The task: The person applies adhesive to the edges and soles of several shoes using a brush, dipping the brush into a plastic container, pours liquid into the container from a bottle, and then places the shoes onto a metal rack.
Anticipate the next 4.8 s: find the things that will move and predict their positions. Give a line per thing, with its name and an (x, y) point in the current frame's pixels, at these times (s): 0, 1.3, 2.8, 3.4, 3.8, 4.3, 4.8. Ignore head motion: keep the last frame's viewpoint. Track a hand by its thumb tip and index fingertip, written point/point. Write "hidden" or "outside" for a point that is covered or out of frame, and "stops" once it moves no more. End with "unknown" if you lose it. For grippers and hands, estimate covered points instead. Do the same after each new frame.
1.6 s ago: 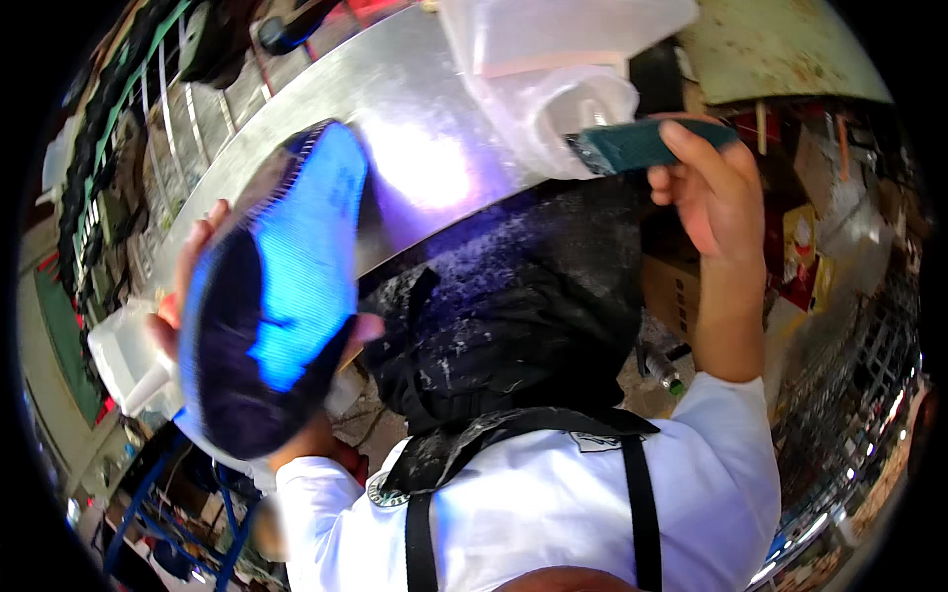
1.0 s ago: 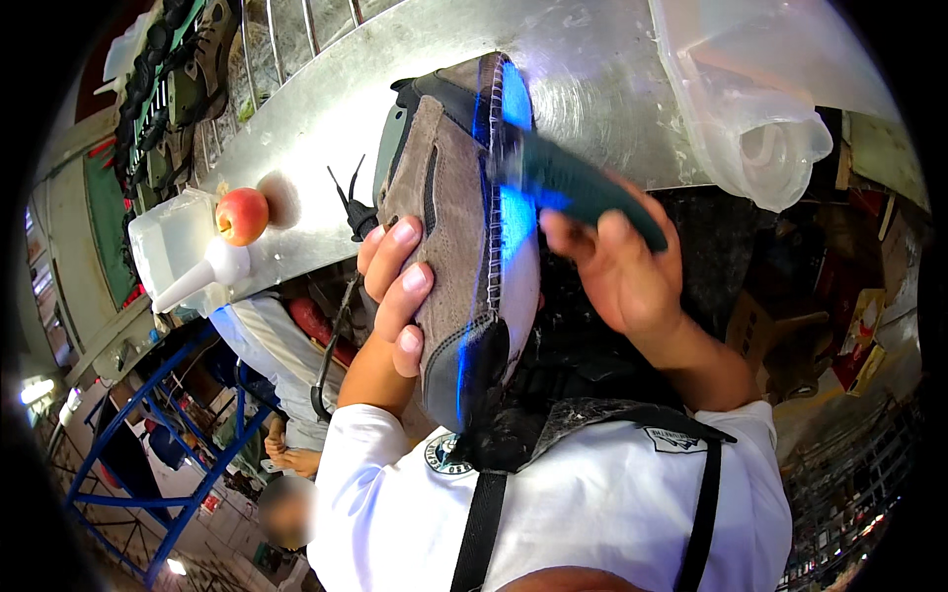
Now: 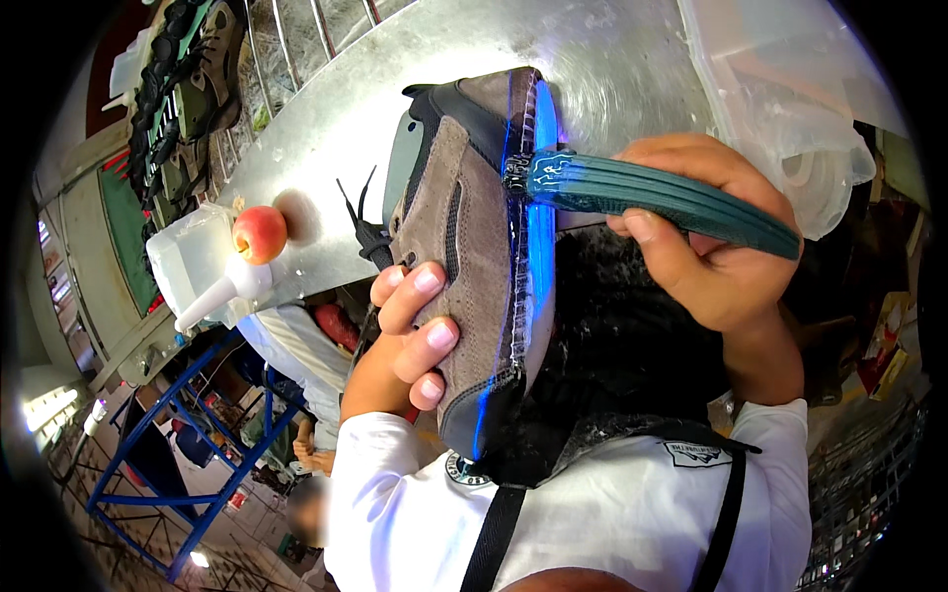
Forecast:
dark green glue brush: (652, 195) (637, 280) (685, 327) (748, 357) (715, 461) (745, 533) (841, 542)
brown and black suede shoe: (477, 252) (470, 263) (522, 327) (518, 329) (526, 327) (560, 305) (665, 241)
left hand: (505, 356)/(424, 396) (514, 340)/(434, 379) (519, 294)/(481, 349) (528, 291)/(488, 313) (530, 280)/(491, 292) (578, 270)/(563, 235) (671, 255)/(769, 106)
right hand: (638, 211)/(634, 163) (640, 303)/(629, 260) (723, 370)/(673, 320) (765, 396)/(744, 318) (714, 476)/(722, 430) (725, 551)/(774, 507) unknown

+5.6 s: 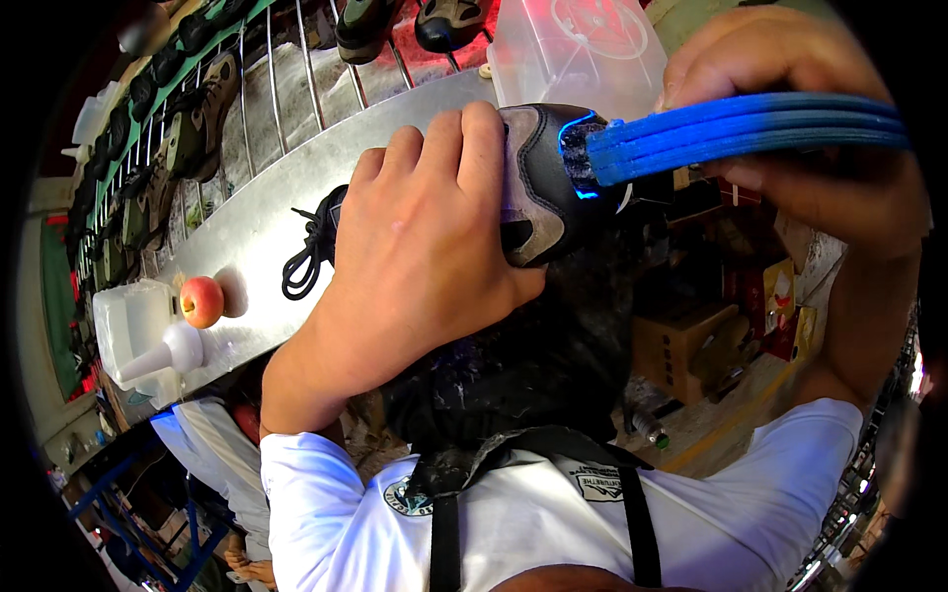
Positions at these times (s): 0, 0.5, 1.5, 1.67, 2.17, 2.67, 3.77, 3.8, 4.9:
dark green glue brush: (733, 130) (700, 78) (584, 80) (554, 96) (507, 130) (494, 163) (483, 154) (489, 152) (634, 202)
brown and black suede shoe: (496, 185) (490, 165) (402, 121) (384, 116) (369, 116) (359, 140) (346, 155) (354, 151) (324, 194)
left hand: (512, 249)/(487, 125) (498, 239)/(466, 89) (433, 216)/(398, 83) (415, 227)/(386, 100) (384, 230)/(381, 101) (378, 211)/(390, 76) (370, 170)/(354, 23) (384, 164)/(366, 28) (322, 239)/(247, 154)
right hand: (731, 173)/(693, 113) (707, 150)/(666, 78) (600, 103)/(567, 50) (561, 116)/(535, 68) (514, 164)/(504, 94) (497, 194)/(492, 129) (487, 176)/(466, 137) (500, 173)/(477, 135) (652, 193)/(642, 194)

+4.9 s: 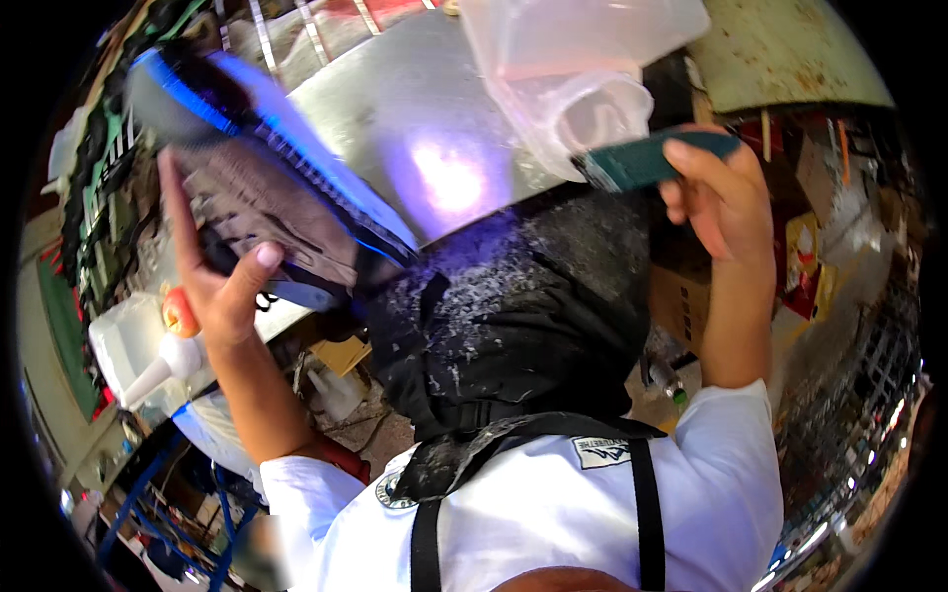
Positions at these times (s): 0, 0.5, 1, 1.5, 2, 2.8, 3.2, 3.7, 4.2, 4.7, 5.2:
dark green glue brush: (655, 158) (534, 180) (589, 214) (607, 224) (575, 329) (591, 357) (609, 358) (649, 351) (734, 226) (684, 195) (702, 303)
brown and black suede shoe: (274, 185) (396, 263) (380, 271) (378, 268) (377, 264) (373, 270) (375, 265) (367, 242) (372, 249) (375, 305) (407, 315)
left hand: (275, 241)/(188, 160) (333, 305)/(338, 146) (334, 328)/(328, 154) unknown
right hand: (678, 148)/(664, 148) (581, 235)/(536, 165) (594, 255)/(582, 176) (604, 240)/(600, 167) (575, 355)/(572, 283) (587, 370)/(573, 325) (612, 376)/(584, 333) (675, 400)/(625, 319) (598, 196)/(448, 134) (436, 162)/(253, 172) (689, 233)/(728, 359)

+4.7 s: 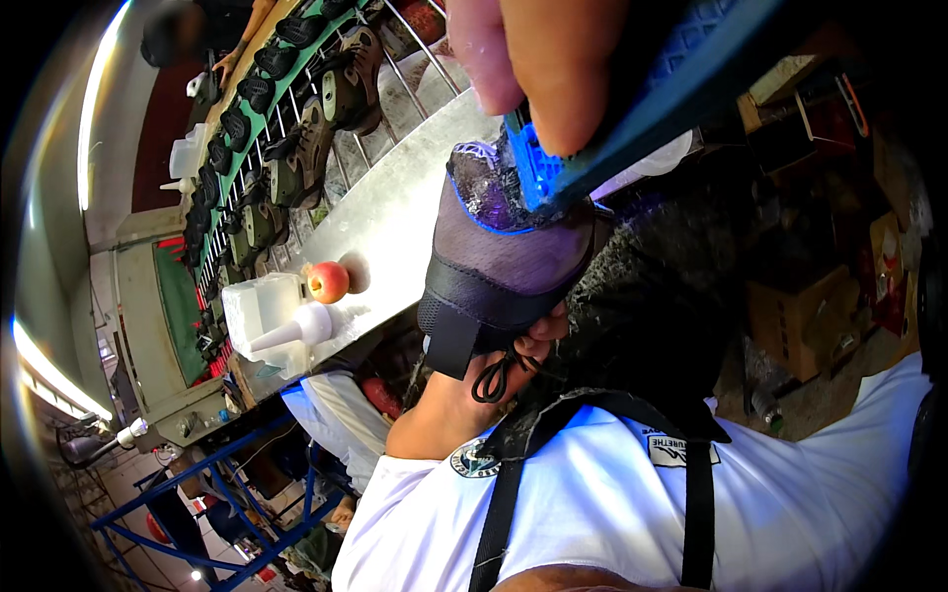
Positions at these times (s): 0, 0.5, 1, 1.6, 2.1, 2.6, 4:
dark green glue brush: (652, 104) (624, 107) (607, 120) (651, 120) (615, 143) (728, 127) (746, 49)
brown and black suede shoe: (507, 252) (530, 256) (522, 254) (520, 250) (512, 263) (371, 178) (465, 3)
left hand: (496, 264)/(542, 270) (542, 287)/(582, 299) (562, 285)/(583, 310) (534, 270)/(570, 292) (476, 226)/(502, 212) (389, 144)/(373, 115) (455, 0)/outside
right hand: (536, 109)/(459, 106) (638, 105)/(571, 73) (705, 114)/(696, 48) (679, 126)/(652, 108) (637, 170)/(624, 162) (777, 149)/(710, 107) (754, 63)/(743, 56)

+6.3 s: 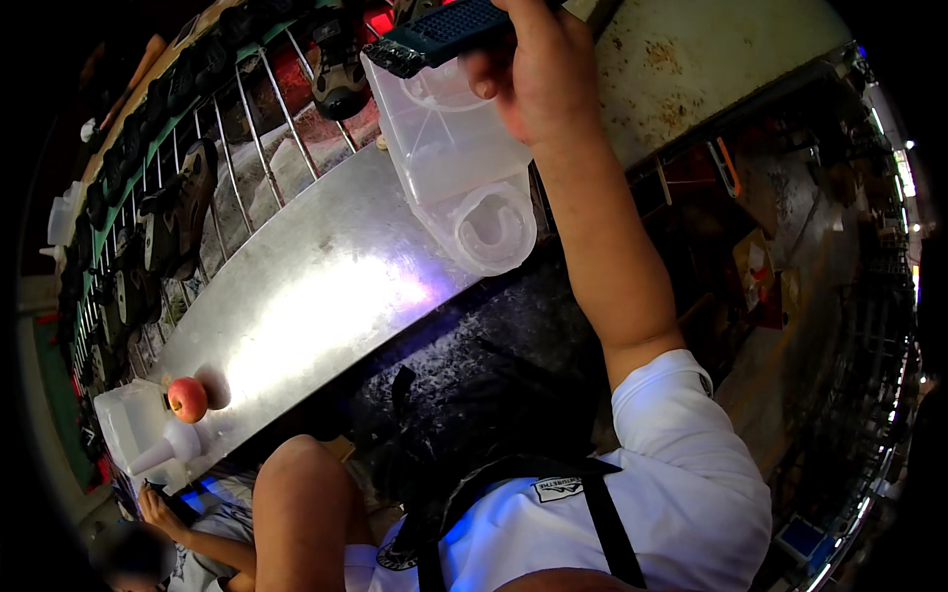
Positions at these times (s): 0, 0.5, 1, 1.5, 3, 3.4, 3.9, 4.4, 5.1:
dark green glue brush: (452, 33) (441, 35) (420, 39) (423, 48) (414, 48) (413, 49) (459, 26) (468, 31) (466, 34)
brown and black suede shoe: (179, 204) (179, 204) (179, 204) (179, 204) (179, 204) (179, 204) (179, 204) (187, 207) (199, 169)
right hand: outside/(480, 11) outside/(470, 4) outside outside/(475, 3) outside/(468, 5) outside/(474, 4) outside/(476, 9) outside/(490, 9) outside/(494, 11)

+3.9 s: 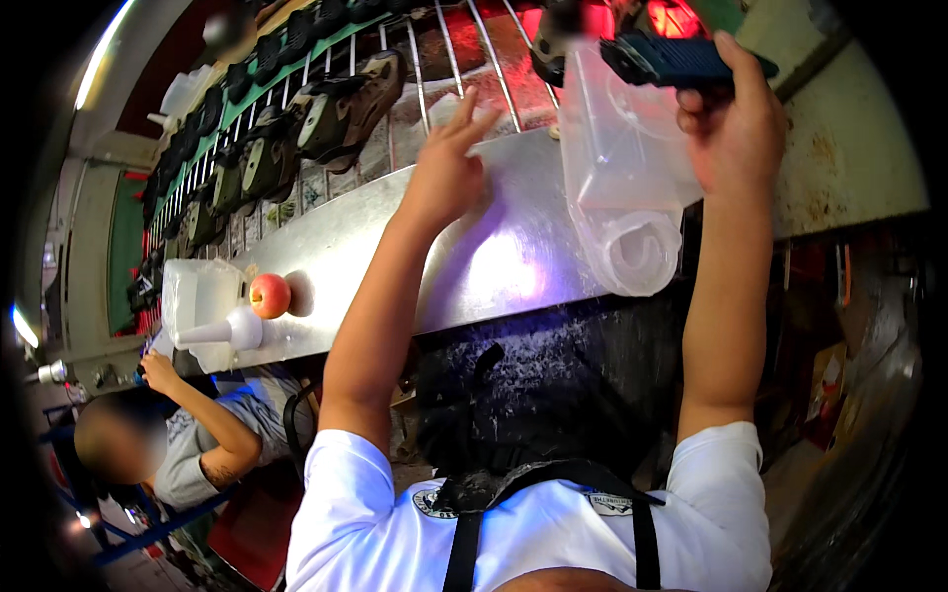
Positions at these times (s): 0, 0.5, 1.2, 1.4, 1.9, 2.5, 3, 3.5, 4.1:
brown and black suede shoe: (353, 111) (358, 113) (387, 84) (446, 48) (482, 52) (504, 48) (513, 46) (516, 43) (497, 53)
left hand: (473, 151)/(497, 113) (356, 119)/(327, 122) (395, 82)/(369, 80) (458, 35)/(427, 31) (504, 49)/(470, 37) (519, 35)/(488, 32) (530, 41)/(496, 31) (531, 27)/(489, 31) (522, 341)/(536, 299)
right hand: (719, 40)/(702, 54) (728, 41)/(714, 59) (731, 40)/(718, 63) (731, 44)/(715, 69) (731, 40)/(708, 64) (730, 41)/(707, 63) (727, 39)/(708, 58) (725, 39)/(710, 54) (720, 31)/(703, 45)

